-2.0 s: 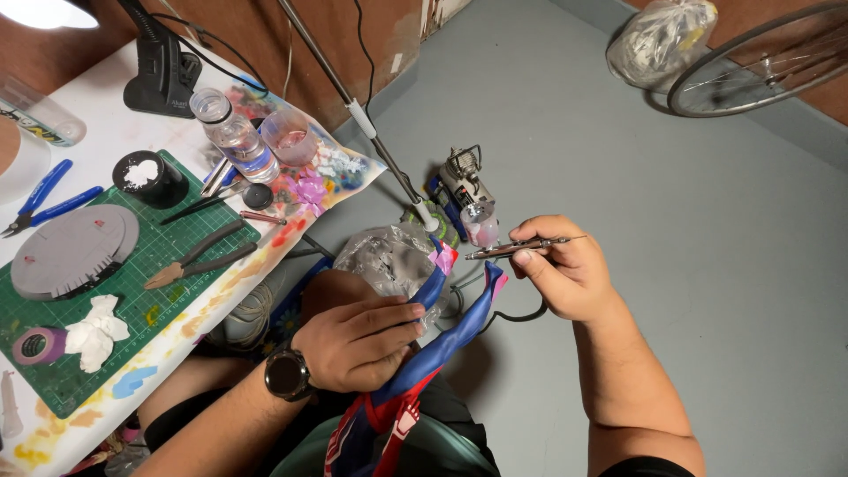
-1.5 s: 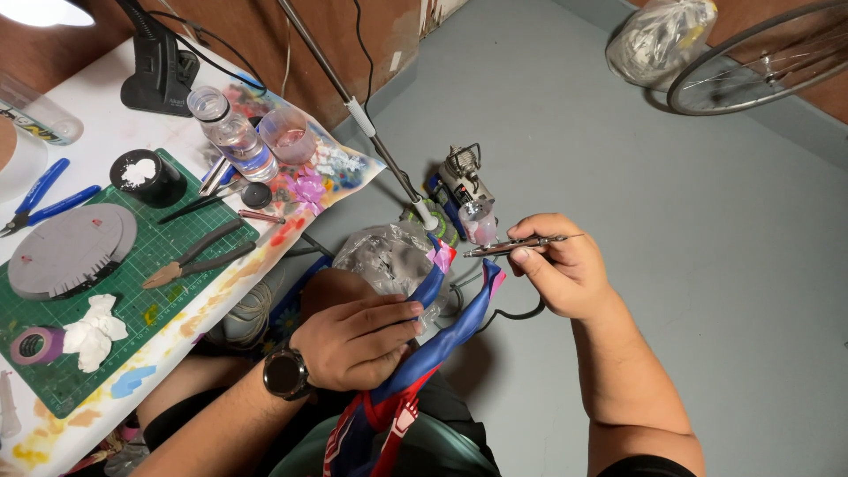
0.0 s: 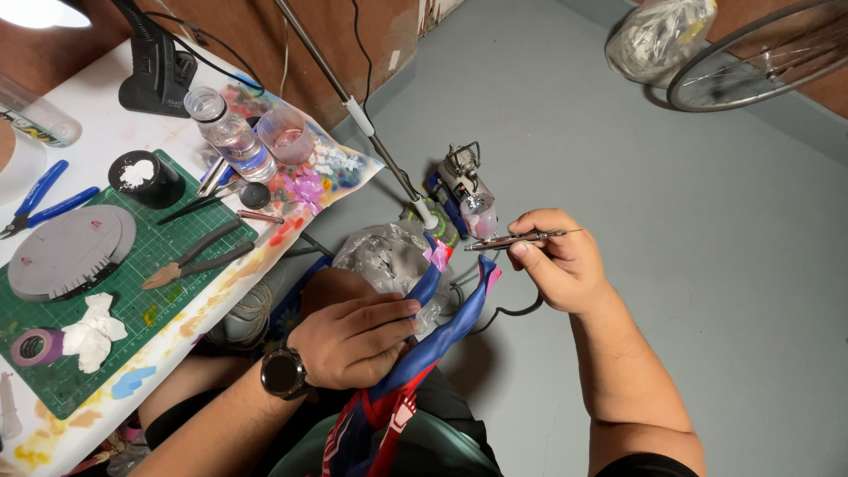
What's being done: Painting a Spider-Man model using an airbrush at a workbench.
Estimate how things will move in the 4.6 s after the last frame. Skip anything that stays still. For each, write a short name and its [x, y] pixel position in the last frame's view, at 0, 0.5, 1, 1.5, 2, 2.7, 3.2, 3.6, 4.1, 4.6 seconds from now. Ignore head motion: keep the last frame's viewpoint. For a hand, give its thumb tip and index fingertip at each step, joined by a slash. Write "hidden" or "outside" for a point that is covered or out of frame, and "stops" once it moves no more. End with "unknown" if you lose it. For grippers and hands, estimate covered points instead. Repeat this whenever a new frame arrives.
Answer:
large Spider-Man model: [382, 401] [362, 370] [269, 308] [247, 275] [257, 271] [289, 263] [293, 262] [293, 261] [292, 262] [279, 268]
silver airbrush with paint cup: [509, 240] [513, 239] [506, 264] [500, 265] [520, 269] [508, 278] [512, 276] [512, 277] [509, 275] [515, 269]
left hand: [403, 342]/[396, 351] [386, 338]/[390, 326] [356, 311]/[354, 296] [338, 284]/[324, 254] [346, 273]/[330, 239] [365, 273]/[355, 241] [365, 273]/[356, 243] [367, 271]/[357, 245] [370, 269]/[358, 235] [357, 273]/[351, 254]
right hand: [519, 244]/[517, 231] [524, 245]/[522, 227] [515, 268]/[515, 259] [505, 271]/[507, 262] [528, 275]/[527, 257] [515, 285]/[515, 268] [519, 283]/[522, 268] [519, 284]/[523, 269] [517, 281]/[520, 267] [524, 275]/[526, 268]

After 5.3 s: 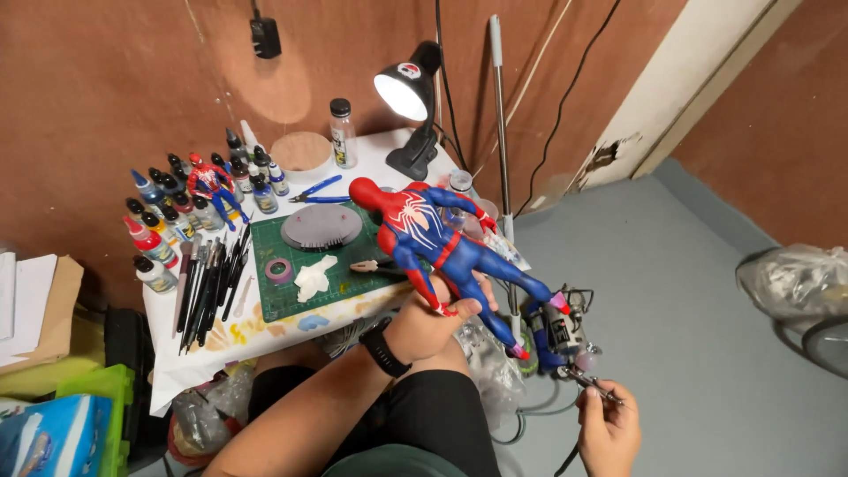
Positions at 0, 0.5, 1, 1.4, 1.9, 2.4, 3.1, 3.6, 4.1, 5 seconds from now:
large Spider-Man model: [449, 252] [448, 260] [454, 265] [447, 272] [439, 277] [456, 282] [453, 286] [422, 307] [468, 310] [245, 165]
left hand: [482, 300]/[488, 297] [473, 324]/[442, 323] [473, 327]/[428, 328] [427, 335]/[460, 333] [408, 334]/[460, 310] [453, 334]/[461, 330] [446, 334]/[454, 322] [428, 348]/[436, 344] [454, 361]/[470, 356] [309, 215]/[313, 220]
right hand: [594, 392]/[599, 386] [586, 388]/[593, 386] [587, 393]/[595, 390] [587, 393]/[594, 390] [581, 390]/[591, 388] [577, 390]/[582, 386] [578, 386]/[584, 381] [579, 402]/[573, 397] [581, 402]/[577, 401] [570, 388]/[564, 391]

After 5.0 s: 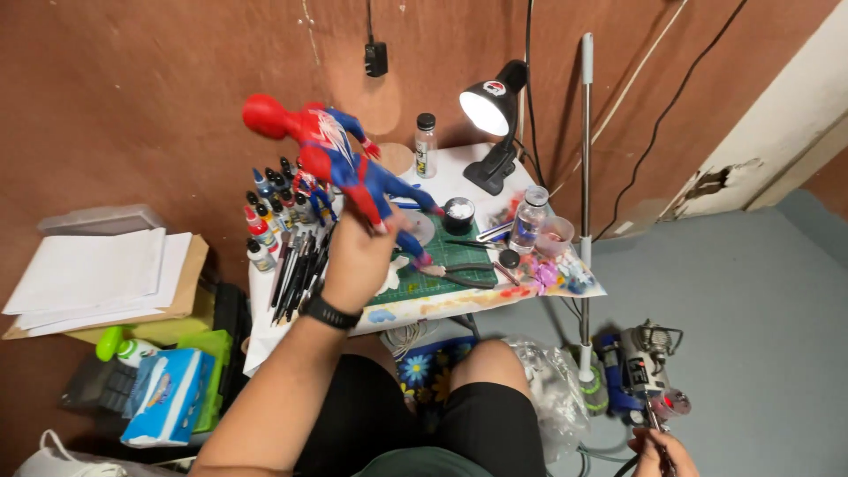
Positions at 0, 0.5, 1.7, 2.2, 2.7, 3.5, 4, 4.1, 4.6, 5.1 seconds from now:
large Spider-Man model: [355, 172] [332, 150] [332, 145] [324, 252] [323, 268] [361, 149] [401, 144] [394, 148] [386, 156] [386, 155]
silver airbrush with paint cup: [659, 431] [654, 424] [656, 425] [659, 458] [661, 426] [623, 374] [635, 397] [638, 401] stops
left hand: [402, 220]/[406, 225] [368, 184]/[362, 189] [365, 197]/[354, 198] [381, 270]/[370, 275] [364, 305]/[418, 279] [385, 187]/[374, 185] [428, 174]/[409, 173] [425, 173]/[408, 177] [422, 177]/[400, 179] [420, 177]/[397, 182]
right hand: [650, 434]/[642, 436] [648, 435]/[641, 434] [653, 436]/[646, 431] [658, 453]/[650, 450] [654, 435]/[651, 429] [618, 380]/[620, 376] [630, 400]/[630, 396] [633, 402]/[632, 398] [635, 406]/[635, 403] [637, 409]/[637, 405]

